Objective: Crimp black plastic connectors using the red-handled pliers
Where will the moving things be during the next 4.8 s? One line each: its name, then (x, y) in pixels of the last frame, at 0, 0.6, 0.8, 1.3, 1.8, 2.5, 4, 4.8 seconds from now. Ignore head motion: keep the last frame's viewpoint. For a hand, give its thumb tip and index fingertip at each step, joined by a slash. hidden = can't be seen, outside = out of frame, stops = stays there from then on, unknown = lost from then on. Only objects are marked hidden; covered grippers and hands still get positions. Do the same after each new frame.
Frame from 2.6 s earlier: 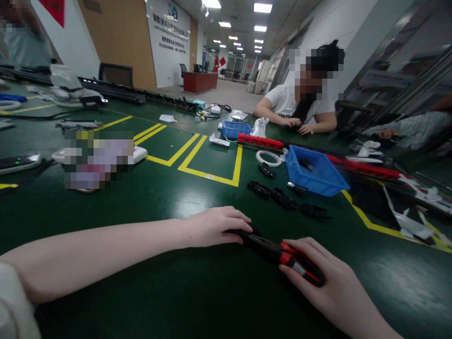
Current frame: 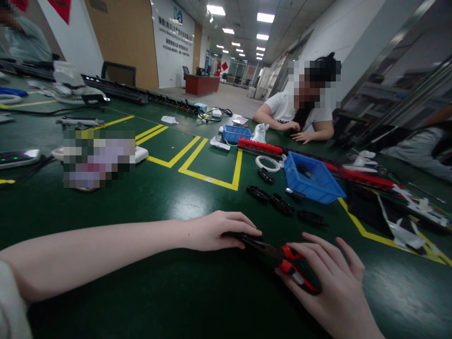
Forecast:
left hand: (241, 246)/(266, 236) (243, 245)/(266, 237) (243, 244)/(265, 237) (243, 243)/(265, 239) (249, 243)/(256, 229) (248, 241)/(256, 230) (248, 240)/(256, 229) (245, 248)/(256, 229)

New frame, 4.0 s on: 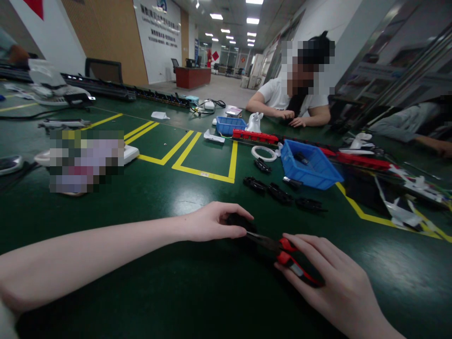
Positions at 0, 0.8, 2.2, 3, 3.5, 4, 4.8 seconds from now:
black plastic connector: (239, 222) (237, 226) (235, 234) (235, 234) (234, 232) (237, 230) (242, 231)
left hand: (246, 232)/(255, 221) (244, 241)/(255, 220) (241, 245)/(250, 236) (242, 246)/(248, 238) (239, 242)/(250, 235) (238, 239)/(252, 229) (238, 239)/(247, 235)

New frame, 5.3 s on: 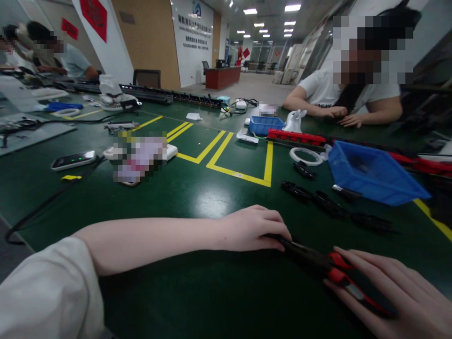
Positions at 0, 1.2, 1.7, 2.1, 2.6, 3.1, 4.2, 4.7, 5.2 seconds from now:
red-handled pliers: (334, 268) (334, 272) (337, 273) (342, 273) (352, 280) (352, 285) (346, 282) (344, 278) (345, 275)
black plastic connector: (278, 238) (281, 240) (281, 245) (277, 240) (282, 244) (283, 245) (288, 250) (278, 246) (282, 248)
left hand: (284, 250)/(291, 243) (281, 250)/(290, 244) (282, 254)/(294, 246) (284, 254)/(294, 241) (290, 268)/(306, 239) (291, 263)/(309, 248) (287, 256)/(304, 252) (284, 262)/(296, 246) (285, 243)/(287, 246)
right hand: (340, 285)/(335, 251) (341, 285)/(333, 253) (342, 289)/(337, 257) (340, 287)/(336, 256) (346, 294)/(341, 260) (350, 301)/(339, 265) (342, 297)/(334, 265) (341, 291)/(335, 258) (340, 288)/(337, 256)

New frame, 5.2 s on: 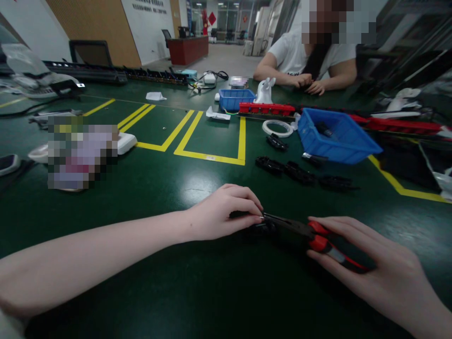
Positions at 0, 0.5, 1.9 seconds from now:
left hand: (259, 220)/(261, 223) (261, 216)/(267, 222) (253, 231)/(273, 212)

